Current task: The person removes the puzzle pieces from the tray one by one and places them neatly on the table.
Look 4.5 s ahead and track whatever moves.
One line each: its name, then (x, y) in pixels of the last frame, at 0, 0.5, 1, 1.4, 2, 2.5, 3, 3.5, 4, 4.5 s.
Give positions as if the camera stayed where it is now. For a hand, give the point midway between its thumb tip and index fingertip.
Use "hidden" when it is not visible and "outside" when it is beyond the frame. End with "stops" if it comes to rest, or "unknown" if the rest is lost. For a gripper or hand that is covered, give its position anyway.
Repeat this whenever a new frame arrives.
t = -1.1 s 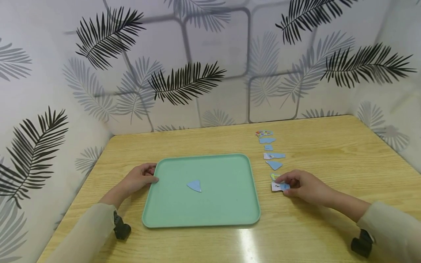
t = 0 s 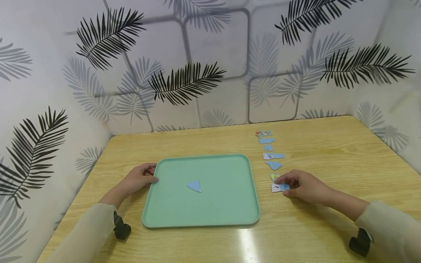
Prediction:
right hand: (275, 184) (272, 180) (253, 175) (230, 176) (208, 177) (197, 176) (197, 179) (198, 183) stops

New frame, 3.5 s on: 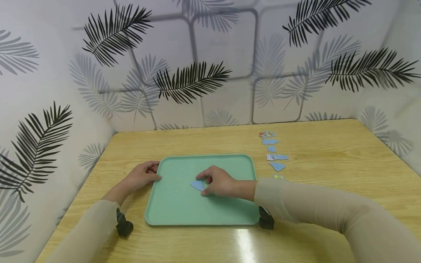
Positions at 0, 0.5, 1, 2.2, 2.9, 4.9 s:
blue triangular puzzle piece: (198, 186) (198, 186) (201, 184) (231, 182) (259, 185) (289, 207)
right hand: (201, 183) (202, 183) (204, 181) (232, 179) (257, 182) (286, 202)

